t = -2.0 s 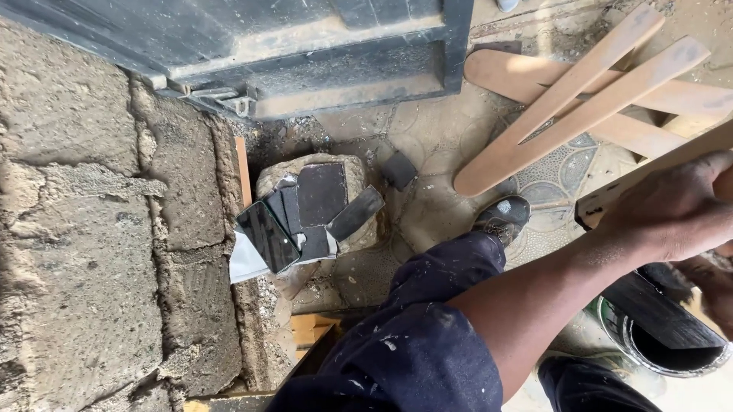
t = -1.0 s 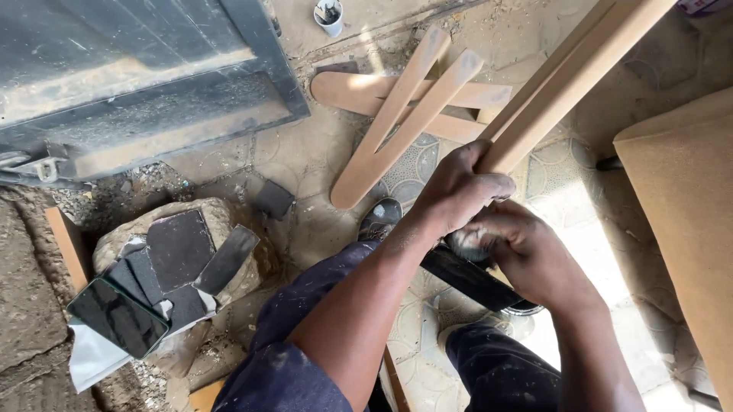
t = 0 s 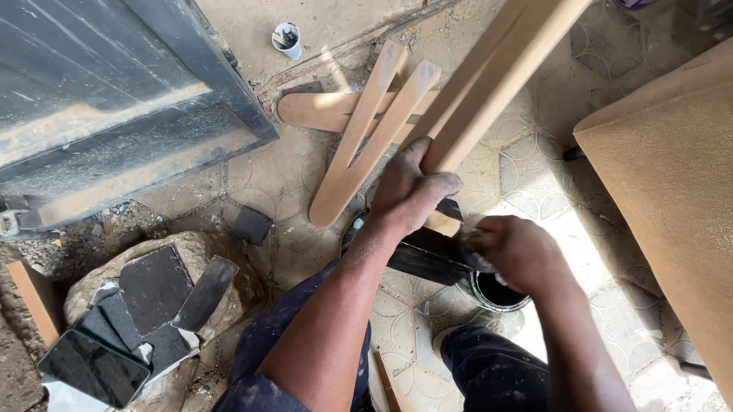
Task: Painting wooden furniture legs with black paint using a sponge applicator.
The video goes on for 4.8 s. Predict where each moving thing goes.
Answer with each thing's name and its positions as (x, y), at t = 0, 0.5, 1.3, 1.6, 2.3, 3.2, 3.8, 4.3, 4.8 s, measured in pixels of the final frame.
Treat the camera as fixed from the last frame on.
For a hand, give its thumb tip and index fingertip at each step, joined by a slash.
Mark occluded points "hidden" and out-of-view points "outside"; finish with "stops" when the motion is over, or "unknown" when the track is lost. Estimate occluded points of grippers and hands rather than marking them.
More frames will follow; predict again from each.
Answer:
V-shaped wooden furniture leg with black ends: (447, 135) (440, 122) (421, 114) (462, 134) (472, 154) (393, 116) (393, 114) (413, 116) (432, 126)
paint-soaked sponge applicator: (475, 245) (455, 229) (515, 224) (493, 229) (481, 259) (443, 219) (436, 231) (579, 214) (562, 236)
left hand: (456, 187)/(451, 164) (461, 148)/(447, 143) (444, 143)/(417, 129) (478, 172)/(476, 161) (474, 200)/(478, 182) (419, 137)/(406, 134) (411, 134)/(408, 134) (431, 149)/(433, 123) (435, 163)/(439, 144)
right hand: (470, 246)/(469, 236) (448, 238)/(456, 222) (509, 222)/(521, 218) (504, 222)/(493, 216) (479, 250)/(475, 262) (449, 232)/(453, 215) (439, 254)/(447, 242) (598, 218)/(587, 207) (571, 242)/(562, 237)

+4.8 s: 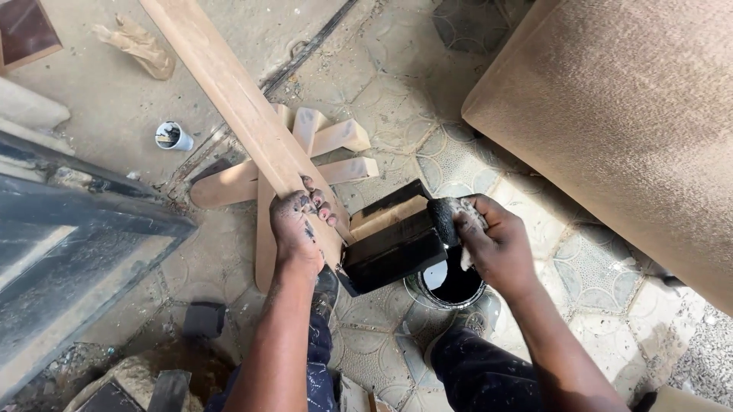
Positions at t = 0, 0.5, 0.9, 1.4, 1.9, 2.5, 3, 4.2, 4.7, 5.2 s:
V-shaped wooden furniture leg with black ends: (292, 174) (290, 169) (280, 169) (273, 170) (289, 171) (275, 175) (267, 174) (255, 186) (277, 183) (254, 188)
paint-soaked sponge applicator: (450, 219) (457, 231) (453, 248) (469, 285) (446, 230) (447, 246) (450, 241) (466, 200) (457, 241) (453, 207)
left hand: (311, 204)/(308, 185) (303, 206)/(310, 183) (298, 202)/(305, 181) (292, 200)/(296, 185) (304, 211)/(306, 188) (294, 209)/(295, 190) (284, 209)/(287, 191) (288, 203)/(292, 193) (296, 208)/(293, 198) (279, 201)/(278, 206)
right hand: (459, 221)/(451, 220) (462, 234)/(458, 234) (457, 249)/(458, 247) (469, 282)/(455, 280) (450, 230)/(448, 233) (452, 247)/(454, 250) (454, 244)/(453, 242) (482, 202)/(472, 193) (466, 233)/(464, 241) (460, 210)/(459, 205)

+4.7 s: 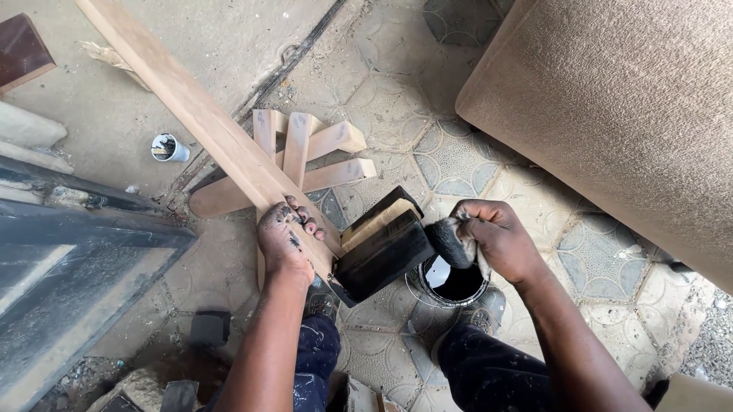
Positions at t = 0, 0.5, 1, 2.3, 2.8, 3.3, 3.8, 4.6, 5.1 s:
V-shaped wooden furniture leg with black ends: (270, 190) (247, 196) (251, 198) (266, 200) (249, 211) (247, 212) (262, 208) (269, 209) (285, 197)
paint-soaked sponge applicator: (451, 240) (447, 206) (393, 251) (456, 215) (401, 264) (392, 260) (477, 186) (426, 215) (463, 198)
left hand: (290, 214)/(288, 205) (273, 208)/(272, 213) (280, 190)/(281, 209) (300, 192)/(292, 206) (275, 195)/(280, 204) (274, 196)/(278, 208) (297, 202)/(296, 205) (301, 207)/(301, 209) (323, 205)/(317, 204)
right hand: (460, 231)/(459, 240) (454, 209)/(453, 204) (409, 253)/(400, 244) (462, 225)/(450, 208) (402, 269)/(407, 263) (401, 268)/(416, 265) (490, 186)/(489, 194) (431, 232)/(439, 222) (475, 194)/(477, 200)

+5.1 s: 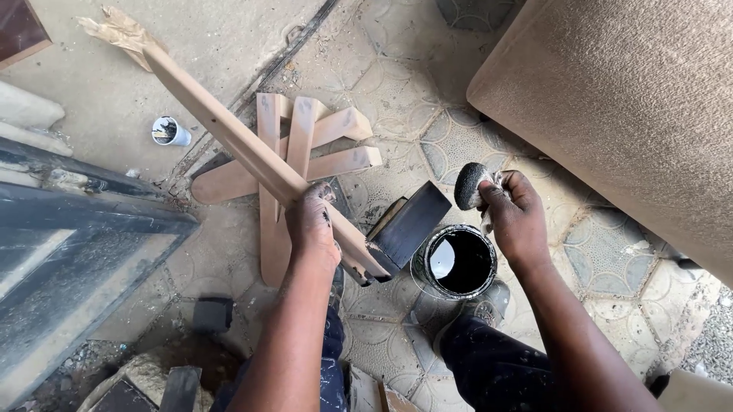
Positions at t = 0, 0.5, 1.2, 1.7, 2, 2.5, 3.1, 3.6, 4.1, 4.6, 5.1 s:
V-shaped wooden furniture leg with black ends: (286, 183) (311, 183) (365, 182) (371, 186) (363, 188) (362, 184) (360, 183) (363, 184) (360, 188) (350, 190) (347, 191)
paint-soaked sponge applicator: (473, 187) (461, 200) (454, 255) (455, 249) (450, 252) (459, 269) (453, 257) (449, 258) (453, 255) (433, 295) (429, 304)
left hand: (326, 192)/(319, 191) (348, 207)/(338, 197) (390, 232)/(369, 203) (382, 238)/(362, 202) (379, 237)/(357, 204) (373, 231)/(357, 201) (372, 229)/(354, 200) (370, 226)/(355, 201) (366, 223)/(354, 203) (358, 225)/(344, 203) (358, 227)/(339, 205)
right hand: (486, 182)/(487, 189) (474, 203)/(470, 200) (453, 261)/(457, 263) (450, 260)/(451, 262) (454, 262)/(453, 264) (462, 259)/(460, 264) (465, 255)/(463, 262) (452, 260)/(455, 260) (459, 256)/(454, 259) (436, 284)/(432, 281) (438, 293)/(427, 295)

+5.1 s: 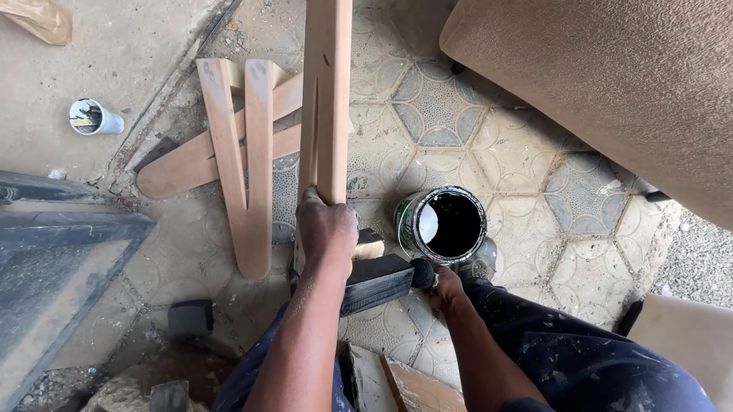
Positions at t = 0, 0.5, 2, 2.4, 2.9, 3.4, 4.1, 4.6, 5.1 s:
V-shaped wooden furniture leg with black ends: (328, 172) (320, 166) (289, 155) (288, 158) (289, 157) (287, 159) stops
paint-soaked sponge applicator: (423, 275) (417, 271) (441, 274) (443, 268) (423, 270) (430, 282) (425, 274) (415, 274) (426, 230)
open can of black paint: (443, 224) (434, 218) (433, 214) (434, 213) (428, 213) (425, 221) (425, 215) (430, 206) (430, 206)
left hand: (346, 212)/(320, 188) (345, 211)/(317, 186) (319, 196)/(288, 175) (317, 194)/(287, 174) (321, 193)/(289, 173) (320, 196)/(287, 173) (312, 196)/(280, 176) (313, 193)/(281, 172) (308, 192)/(282, 170)
right hand: (430, 263)/(419, 266) (427, 257)/(420, 258) (447, 257)/(444, 251) (456, 251)/(447, 250) (434, 252)/(423, 253) (434, 268)/(426, 260) (430, 261)/(422, 251) (421, 246)/(412, 267) (441, 230)/(435, 227)

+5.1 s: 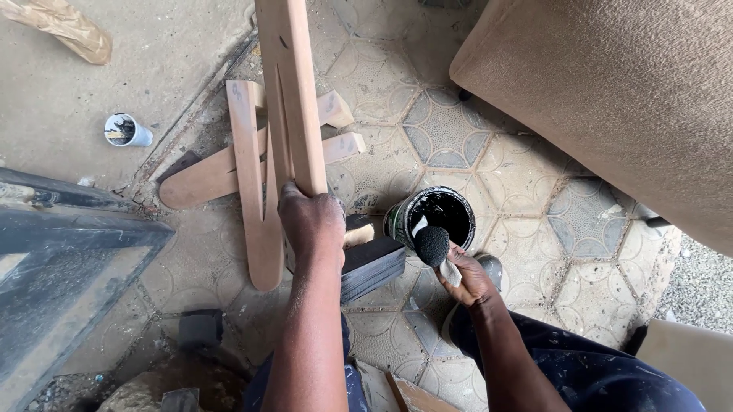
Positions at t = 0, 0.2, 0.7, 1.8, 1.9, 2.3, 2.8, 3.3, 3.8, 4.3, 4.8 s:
V-shaped wooden furniture leg with black ends: (304, 167) (303, 165) (284, 166) (286, 175) (287, 171) (286, 169) (302, 174) (299, 172) (324, 162) (317, 164) (316, 160)
paint-soaked sponge applicator: (433, 246) (436, 232) (440, 220) (422, 242) (382, 296) (476, 204) (453, 209) (453, 220) (434, 219) (437, 223) (431, 233)
left hand: (326, 202)/(301, 182) (333, 201)/(300, 182) (325, 186)/(294, 182) (326, 180)/(301, 180) (327, 182)/(300, 180) (326, 188)/(302, 176) (325, 201)/(315, 171) (332, 206)/(306, 176) (331, 215)/(333, 173) (325, 219)/(318, 177) (335, 207)/(312, 175)
right hand: (448, 246)/(442, 244) (447, 240)/(441, 233) (458, 218)/(453, 215) (428, 253)/(430, 239) (395, 308)/(396, 293) (484, 197)/(483, 201) (468, 208)/(464, 207) (452, 221)/(451, 216) (439, 226)/(441, 231) stops

